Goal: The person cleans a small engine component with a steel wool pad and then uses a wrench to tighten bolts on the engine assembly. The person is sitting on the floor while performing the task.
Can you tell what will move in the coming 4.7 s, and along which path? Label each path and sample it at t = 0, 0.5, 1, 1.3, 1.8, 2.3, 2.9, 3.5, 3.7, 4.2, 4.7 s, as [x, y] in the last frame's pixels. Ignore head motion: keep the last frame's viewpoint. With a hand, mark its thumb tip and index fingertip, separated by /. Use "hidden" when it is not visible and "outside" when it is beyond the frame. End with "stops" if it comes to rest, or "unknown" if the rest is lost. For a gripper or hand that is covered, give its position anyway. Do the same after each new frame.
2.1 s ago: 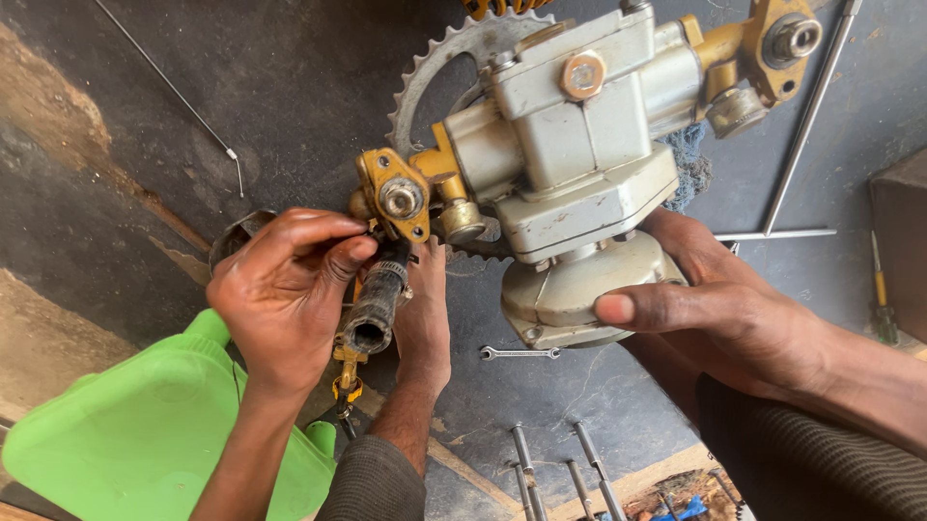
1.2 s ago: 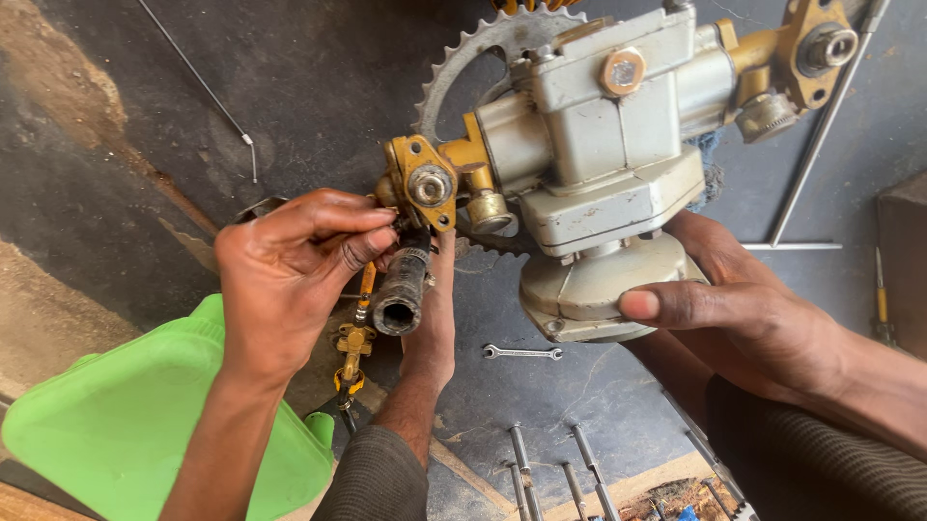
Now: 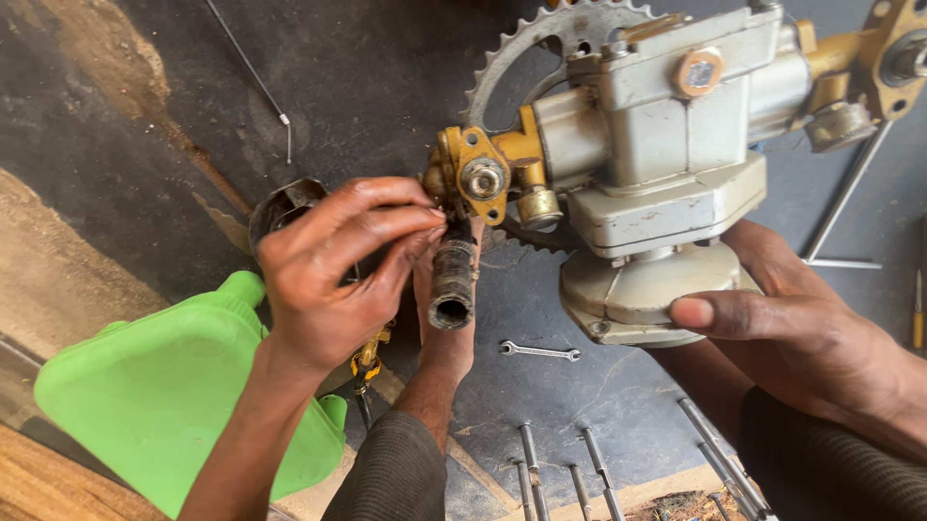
silver pump assembly with brass ends: [669, 166] [672, 164] [647, 174] [672, 159] [672, 159] [597, 143] [615, 132] stops
long steel bolt: hidden hidden hidden [216, 303] outside outside [854, 147] hidden hidden hidden [819, 115]
left hand: [431, 230]/[432, 211] [387, 280]/[394, 251] [368, 284]/[371, 266] [279, 292]/[262, 267] outside [781, 129]/[814, 65] [795, 113]/[863, 44] [795, 138]/[882, 48] [793, 140]/[902, 27] [793, 124]/[900, 10] [782, 144]/[896, 63]
right hand: [697, 311]/[664, 231] [673, 308]/[645, 221] [665, 280]/[655, 254] [749, 330]/[735, 277] outside outside [887, 129]/[869, 119] [814, 48]/[718, 69] [829, 44]/[716, 60] [820, 33]/[730, 53] [882, 76]/[828, 72]

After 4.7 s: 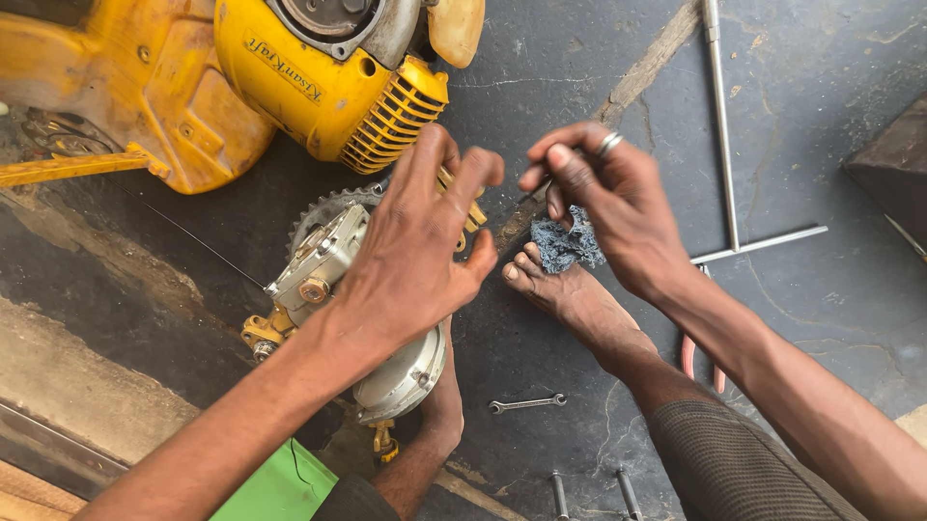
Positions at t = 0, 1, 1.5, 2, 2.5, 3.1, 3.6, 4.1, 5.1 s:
silver pump assembly with brass ends: [336, 287] [338, 284] [337, 285] [385, 315] [384, 315] [379, 316] [378, 323] [352, 321] [359, 327]
long steel bolt: [533, 191] [513, 199] [511, 200] [509, 201] [505, 205] hidden hidden [552, 182] hidden
left hand: [483, 237]/[492, 177] [469, 235]/[478, 201] [467, 242]/[478, 207] [441, 271]/[418, 182] [435, 292]/[396, 196] [437, 293]/[408, 209] [441, 290]/[378, 235] [412, 208]/[394, 191] [450, 174]/[430, 165]
right hand: [551, 154]/[530, 157] [520, 171]/[515, 180] [528, 205]/[514, 192] [512, 210]/[514, 181] [517, 216]/[509, 199] [498, 209]/[507, 213] [502, 211]/[507, 211] [570, 191]/[562, 175] [601, 160]/[611, 164]

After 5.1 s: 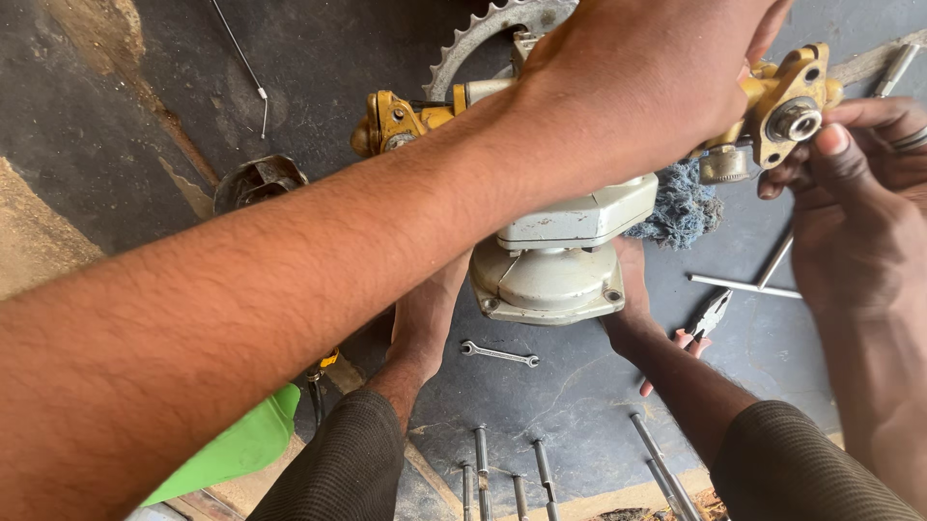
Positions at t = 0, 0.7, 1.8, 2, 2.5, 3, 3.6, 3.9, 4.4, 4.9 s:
silver pump assembly with brass ends: [558, 195] [557, 195] [534, 190] [534, 191] [607, 194] [614, 59] [619, 192] [565, 188] [559, 196] [554, 202]
left hand: [743, 65]/[751, 36] [744, 66]/[731, 54] [727, 73]/[726, 51] [705, 77]/[698, 66] [798, 54]/[789, 41] [795, 59]/[795, 45] [794, 45]/[803, 25] [740, 56]/[755, 33] [750, 34]/[776, 6] [743, 42]/[749, 34]
right hand: [827, 146]/[830, 156] [848, 120]/[811, 167] [709, 162]/[686, 143] [720, 167]/[694, 142] [752, 156]/[756, 120] [764, 168]/[762, 132] [835, 130]/[818, 141] [855, 134]/[805, 149] [801, 144]/[795, 141] [802, 150]/[793, 146]

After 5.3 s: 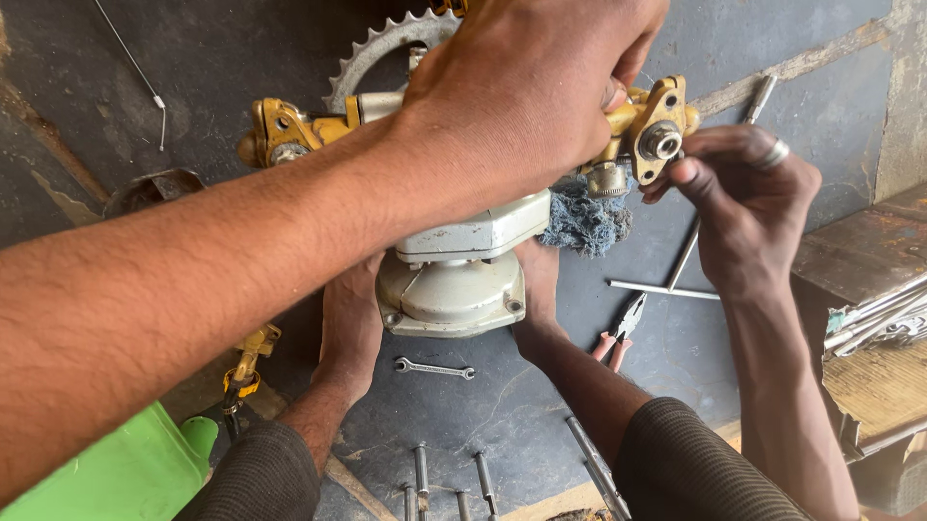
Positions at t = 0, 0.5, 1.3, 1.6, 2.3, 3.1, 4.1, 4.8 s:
silver pump assembly with brass ends: [466, 214] [466, 214] [475, 213] [470, 217] [472, 176] stops
long steel bolt: hidden hidden hidden hidden [240, 218] hidden [434, 260] [714, 98]
long steel bolt: hidden hidden hidden hidden [231, 275] hidden hidden [130, 177]
left hand: [616, 75]/[611, 70] [602, 95]/[611, 78] [595, 93]/[597, 96] [615, 97]/[624, 68] [369, 288]/[393, 224] [376, 284]/[390, 238] [286, 317]/[291, 288] [176, 244]/[160, 168]
right hand: [682, 160]/[672, 165] [685, 150]/[661, 169] [662, 163]/[646, 175] [670, 172]/[659, 172] [694, 162]/[675, 177] [662, 194]/[640, 205] [654, 340]/[663, 218] [822, 22]/[819, 18]

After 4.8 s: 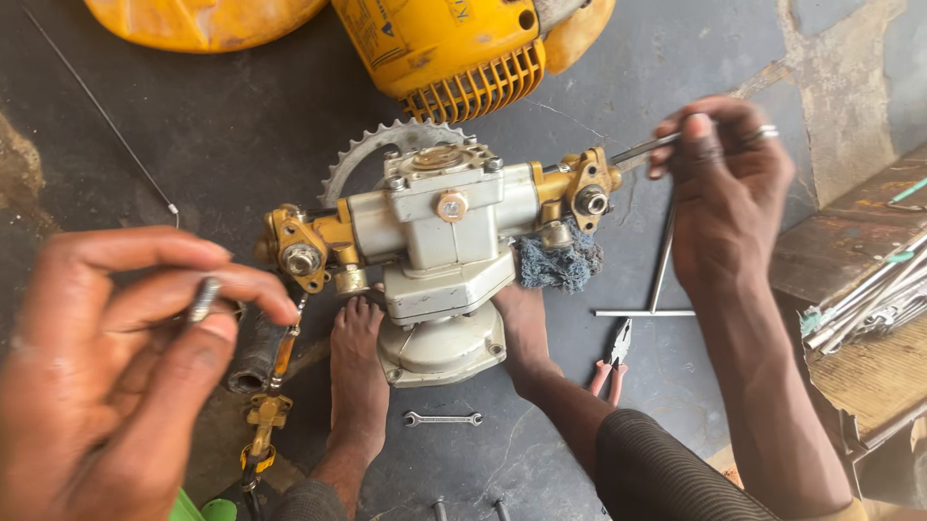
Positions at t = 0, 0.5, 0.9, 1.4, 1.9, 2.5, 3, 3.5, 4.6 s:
long steel bolt: [645, 149] [615, 140] [613, 157] [606, 146] [608, 153] [575, 160] [554, 166] [541, 168] [548, 176]
long steel bolt: [204, 300] [136, 299] [124, 286] [124, 273] [170, 250] [178, 218] [669, 58] hidden [193, 174]
left hand: [212, 336]/[198, 277] [386, 352]/[363, 304] [386, 347]/[355, 310] [375, 351]/[341, 320] [160, 286]/[149, 244] [148, 254]/[140, 218] [569, 230]/[571, 119] [585, 227]/[565, 139] [173, 226]/[169, 169]
right hand: [699, 96]/[697, 92] [651, 123]/[644, 121] [668, 136]/[652, 134] [637, 143]/[636, 138] [644, 142]/[645, 143] [628, 142]/[626, 170] [621, 137]/[610, 173] [613, 161]/[589, 164] [604, 164]/[592, 153]

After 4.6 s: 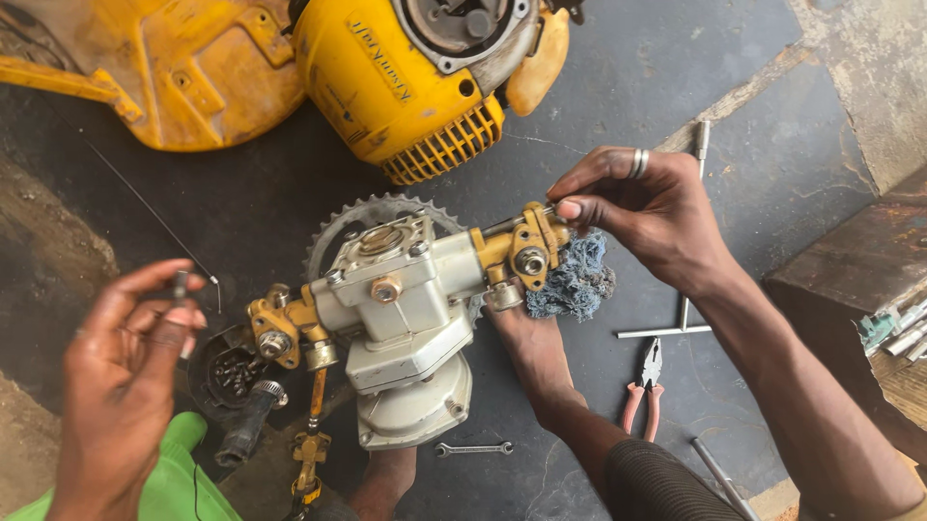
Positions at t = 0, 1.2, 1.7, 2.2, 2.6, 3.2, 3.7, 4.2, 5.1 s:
long steel bolt: [529, 216] [626, 166] [650, 151] [646, 159] [635, 165] stops
long steel bolt: [181, 285] [234, 312] [249, 296] [239, 307] [244, 309] [245, 310] [242, 306] [239, 305] [249, 310]
left hand: [189, 314]/[184, 267] [236, 316]/[235, 297] [266, 296]/[266, 283] [233, 307]/[235, 299] [235, 313]/[236, 310] [233, 314]/[228, 311] [234, 314]/[232, 306] [229, 310]/[220, 301] [238, 319]/[241, 305]
right hand: [561, 211]/[552, 200] [666, 154]/[653, 182] [690, 152]/[676, 170] [687, 149]/[680, 163] [669, 161]/[663, 170] [653, 172]/[649, 187] [661, 174]/[655, 189] [658, 179]/[655, 186] [640, 188]/[633, 195]

